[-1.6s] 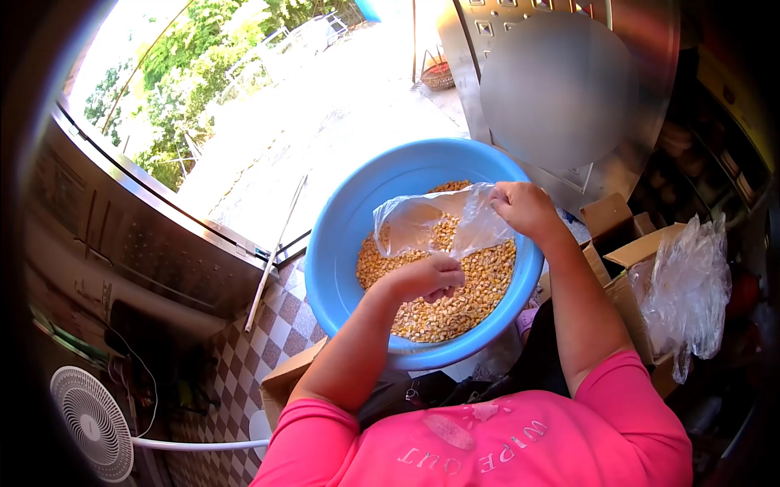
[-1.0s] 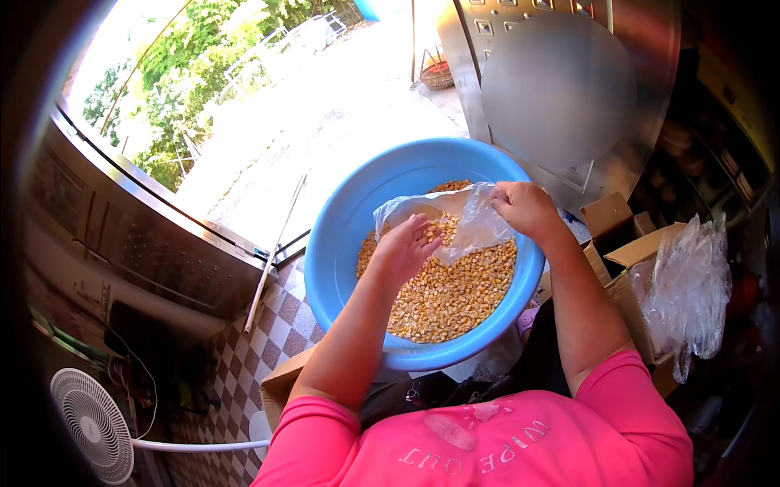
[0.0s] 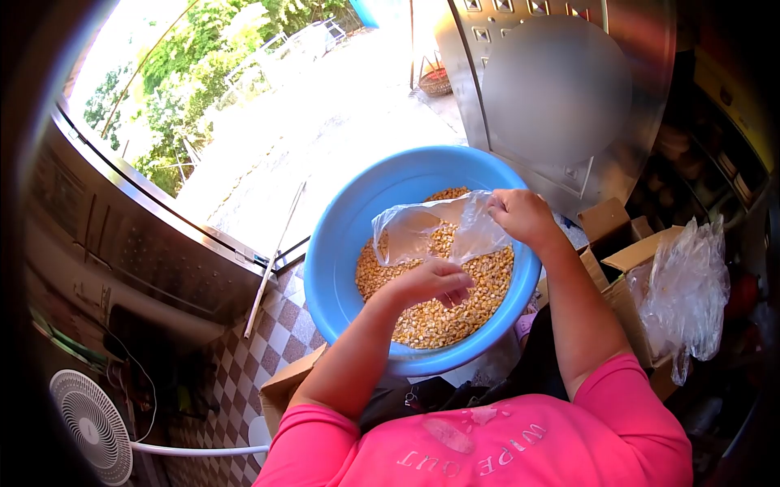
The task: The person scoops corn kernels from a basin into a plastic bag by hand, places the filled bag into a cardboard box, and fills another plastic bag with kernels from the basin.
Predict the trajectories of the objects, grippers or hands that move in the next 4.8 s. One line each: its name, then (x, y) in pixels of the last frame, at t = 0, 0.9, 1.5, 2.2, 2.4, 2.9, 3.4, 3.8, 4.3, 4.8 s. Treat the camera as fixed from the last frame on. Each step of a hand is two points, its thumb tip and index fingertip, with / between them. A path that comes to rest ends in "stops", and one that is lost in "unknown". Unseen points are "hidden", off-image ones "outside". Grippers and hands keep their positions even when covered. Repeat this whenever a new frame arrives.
left hand: (463, 276)/(468, 284) (462, 313)/(454, 315) (459, 283)/(465, 290) (415, 231)/(425, 236) (404, 226)/(419, 230) (410, 221)/(425, 216) (457, 307)/(450, 302) (456, 309)/(451, 309) (464, 270)/(462, 282) (427, 233)/(437, 233)

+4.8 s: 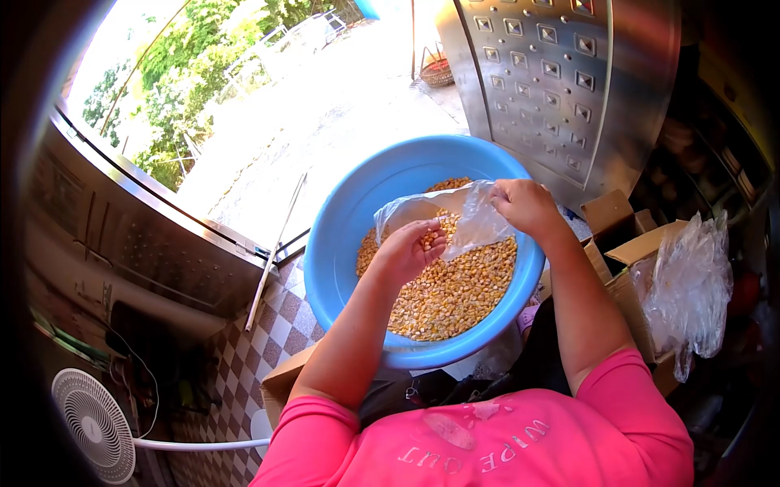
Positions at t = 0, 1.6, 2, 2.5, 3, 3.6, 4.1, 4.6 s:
left hand: (429, 223)/(439, 223) (470, 305)/(465, 302) (474, 308)/(463, 312) (478, 301)/(470, 310) (463, 261)/(462, 275) (400, 212)/(415, 213) (458, 260)/(463, 268) (464, 316)/(455, 313)

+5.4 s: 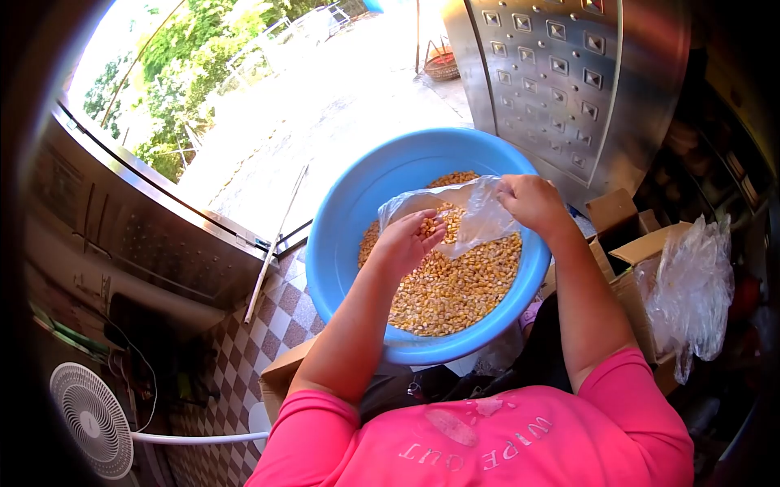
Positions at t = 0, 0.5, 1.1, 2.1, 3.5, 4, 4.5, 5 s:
left hand: (425, 214)/(436, 214) (444, 223)/(449, 212) (468, 303)/(462, 293) (441, 225)/(446, 229) (467, 308)/(453, 313) (462, 288)/(458, 291) (460, 272)/(461, 280) (441, 223)/(451, 227)

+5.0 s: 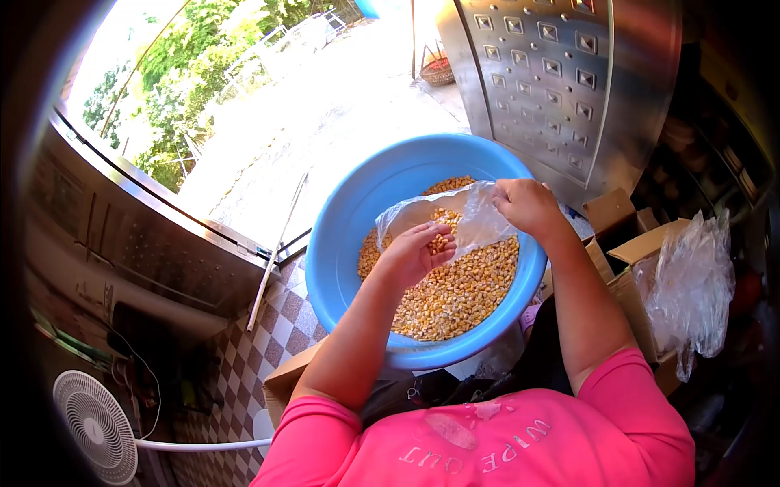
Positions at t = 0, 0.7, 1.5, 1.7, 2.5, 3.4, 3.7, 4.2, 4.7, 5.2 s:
left hand: (438, 228)/(447, 232) (437, 222)/(446, 208) (458, 258)/(464, 253) (458, 252)/(462, 249) (458, 256)/(465, 250) (466, 261)/(470, 261) (468, 262)/(472, 263) (469, 262)/(473, 266) stops

